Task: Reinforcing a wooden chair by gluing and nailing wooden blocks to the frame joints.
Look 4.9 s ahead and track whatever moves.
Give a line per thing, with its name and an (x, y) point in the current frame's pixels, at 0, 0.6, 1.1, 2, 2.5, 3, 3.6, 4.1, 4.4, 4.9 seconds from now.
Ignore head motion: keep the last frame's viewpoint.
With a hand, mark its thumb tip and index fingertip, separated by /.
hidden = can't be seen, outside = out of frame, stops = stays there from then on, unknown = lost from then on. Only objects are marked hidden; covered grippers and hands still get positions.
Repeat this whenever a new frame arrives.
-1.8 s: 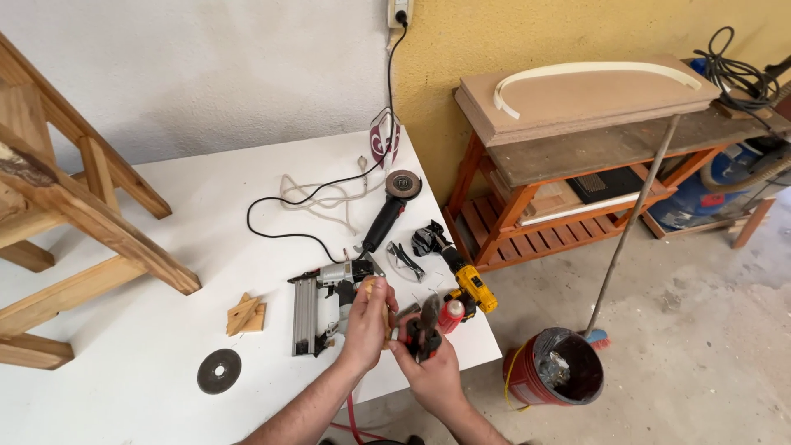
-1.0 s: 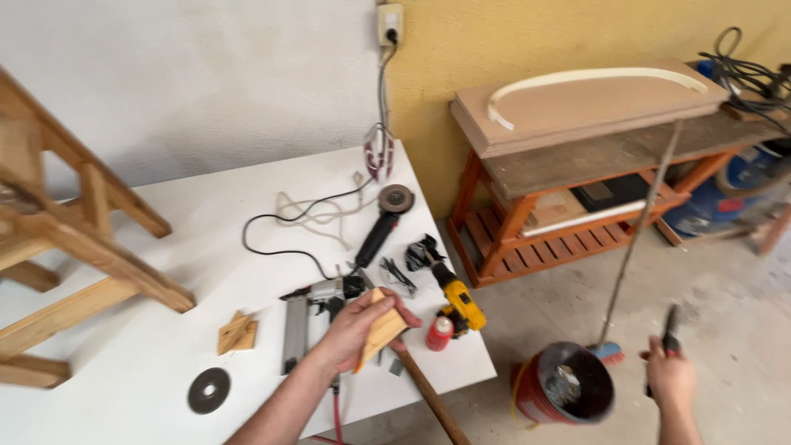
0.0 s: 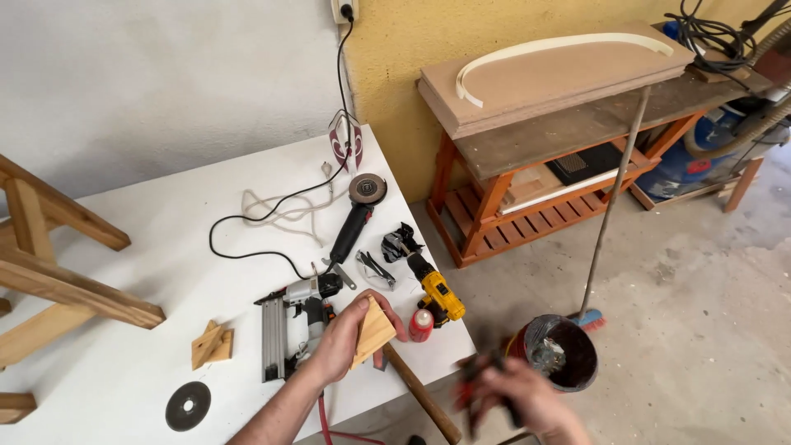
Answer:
red and black pliers: (483, 377) (403, 384) (383, 368) (360, 375) (357, 381) (356, 369) (337, 397) (345, 385) (349, 378) (347, 368)
triangular wooden block: (373, 331) (366, 341) (359, 318) (325, 328) (326, 340) (325, 324) (326, 340) (333, 334) (322, 325) (320, 330)
left hand: (369, 300)/(390, 319) (370, 315)/(392, 334) (354, 316)/(376, 316) (314, 338)/(348, 306) (322, 352)/(346, 306) (326, 317)/(346, 302) (310, 333)/(320, 326) (313, 329)/(320, 324) (318, 319)/(323, 319) (317, 316)/(320, 317)
right hand: (487, 374)/(473, 377) (399, 386)/(377, 406) (376, 376)/(361, 378) (349, 390)/(336, 380) (348, 396)/(343, 412) (342, 382)/(342, 397) (337, 403)/(313, 431) unknown

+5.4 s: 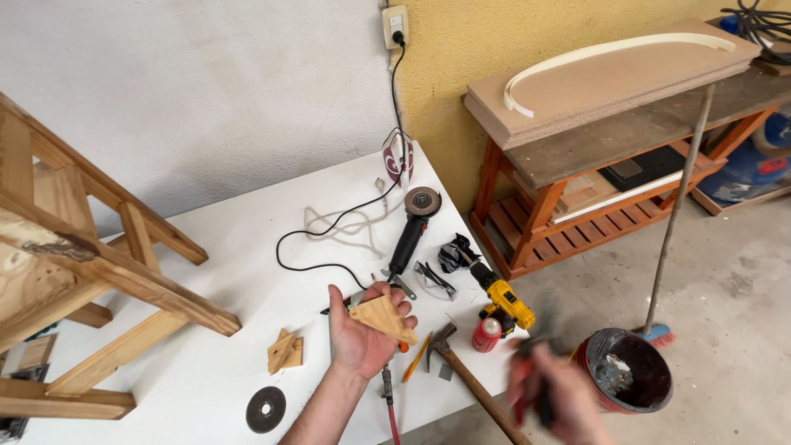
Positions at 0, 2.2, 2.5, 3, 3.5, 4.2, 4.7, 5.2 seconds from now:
red and black pliers: (534, 367) outside (327, 406) stops
triangular wooden block: (382, 318) (274, 321) stops
dark grinder disc: (266, 409) (266, 409) (257, 414) outside outside outside outside hidden
left hand: (339, 286)/(384, 299) (263, 357)/(259, 356) (275, 427)/(251, 399) outside outside outside (298, 411)/(299, 429) (323, 385)/(324, 392)
right hand: (537, 349)/(508, 352) outside (322, 418)/(329, 394) (285, 370)/(287, 372) (284, 375)/(292, 374) (302, 389)/(303, 384) (319, 398)/(314, 394) (663, 367)/(655, 358)

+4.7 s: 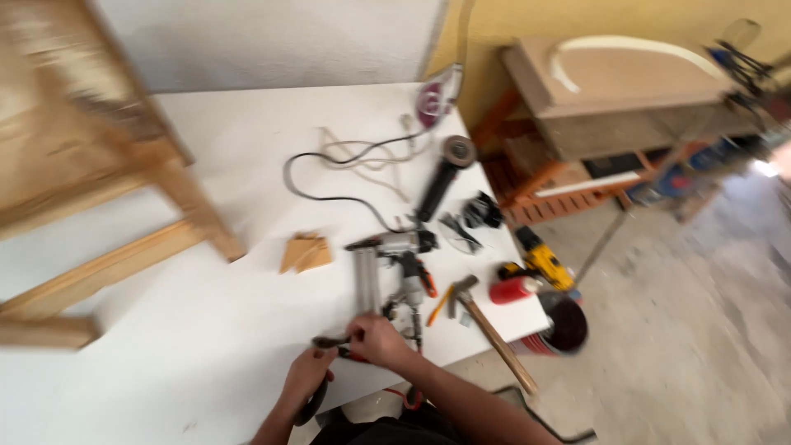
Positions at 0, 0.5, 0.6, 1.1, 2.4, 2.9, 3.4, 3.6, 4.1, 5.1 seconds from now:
dark grinder disc: (311, 398) hidden hidden hidden outside (304, 343) stops
wooden chair: (68, 148) (68, 148) (68, 148) (68, 148) (68, 148) (68, 148) (1, 156) (32, 140) outside outside
left hand: (333, 351)/(330, 369) (342, 325)/(337, 332) (358, 324)/(354, 333) (335, 360)/(351, 369) outside outside outside outside outside outside
right hand: (357, 340)/(352, 335) (652, 333)/(647, 326) (656, 324)/(653, 316) (648, 307)/(650, 319) outside (315, 338)/(320, 345) (205, 256)/(231, 222) (164, 212)/(185, 171) (143, 257)/(168, 230) (117, 255)/(172, 236)

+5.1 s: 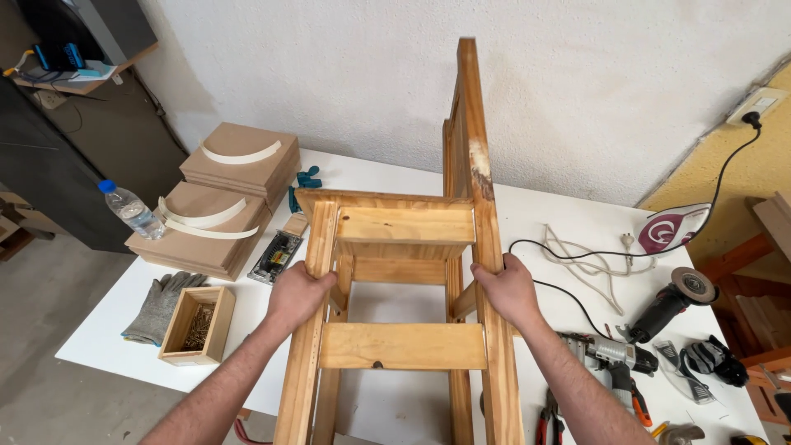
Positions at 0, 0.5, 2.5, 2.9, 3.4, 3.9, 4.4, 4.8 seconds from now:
triangular wooden block: hidden hidden (509, 306) (646, 371) outside outside outside outside
wooden chair: (402, 241) (396, 252) (403, 270) stops
left hand: (336, 276)/(317, 279) (338, 280)/(312, 288) (508, 312)/(499, 295) (625, 368)/(621, 351) outside/(754, 424) outside outside outside

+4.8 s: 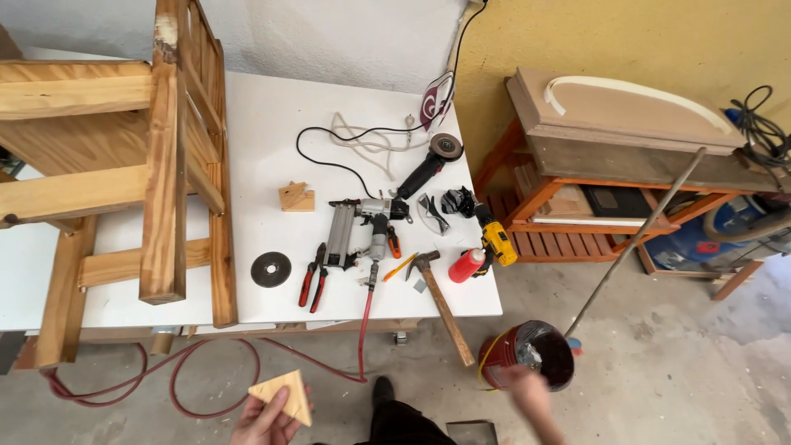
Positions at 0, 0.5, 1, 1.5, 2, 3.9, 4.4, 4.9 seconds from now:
triangular wooden block: (284, 394) (276, 378) (282, 321) (302, 287) (301, 283) (130, 361) outside outside
red glue bottle: (466, 266) (466, 266) (466, 266) (466, 266) (466, 266) (331, 256) (212, 280) outside
left hand: (285, 391)/(282, 383) (280, 379)/(277, 370) (288, 317)/(287, 311) (304, 280)/(300, 278) (302, 275)/(300, 277) (125, 364)/(125, 349) outside/(18, 442) outside
right hand: (509, 376)/(503, 372) (397, 353)/(412, 361) (442, 300)/(449, 311) (393, 277)/(399, 285) (389, 278)/(395, 285) (339, 280)/(343, 249) (210, 265)/(200, 232) outside

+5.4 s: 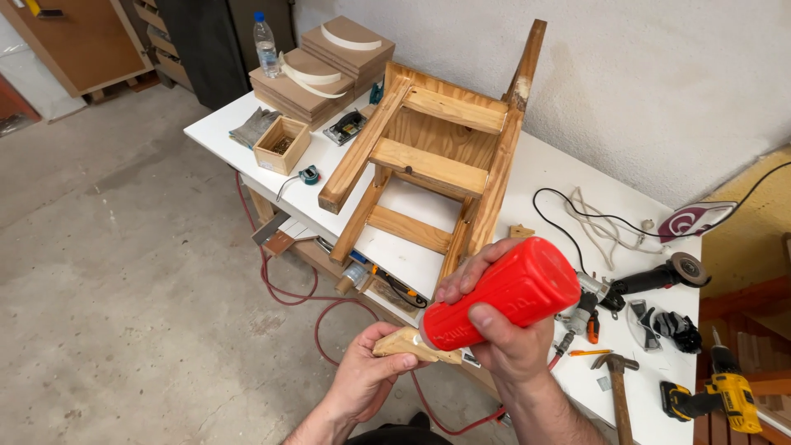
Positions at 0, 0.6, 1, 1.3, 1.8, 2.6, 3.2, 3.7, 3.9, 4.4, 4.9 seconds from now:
triangular wooden block: (415, 347) (413, 327) (419, 323) (416, 331) (424, 332) (425, 332) (413, 317) (420, 318) stops
red glue bottle: (498, 297) (519, 270) (515, 263) (516, 263) (503, 264) (502, 252) (504, 240) (500, 237) (493, 241) stops
left hand: (413, 360)/(407, 339) (392, 329)/(403, 313) (397, 333)/(406, 302) (408, 341)/(403, 324) (416, 342)/(405, 328) (415, 340)/(405, 328) (406, 319)/(407, 315) (419, 331)/(404, 317) (422, 335)/(404, 321) stops
right hand: (475, 307)/(489, 259) (525, 262)/(519, 224) (517, 253)/(514, 222) (510, 262)/(508, 221) (487, 258)/(487, 233) (496, 247)/(492, 218) (495, 238)/(491, 197) (487, 234)/(485, 194) (479, 238)/(476, 204) (471, 243)/(470, 222) (472, 243)/(469, 230)

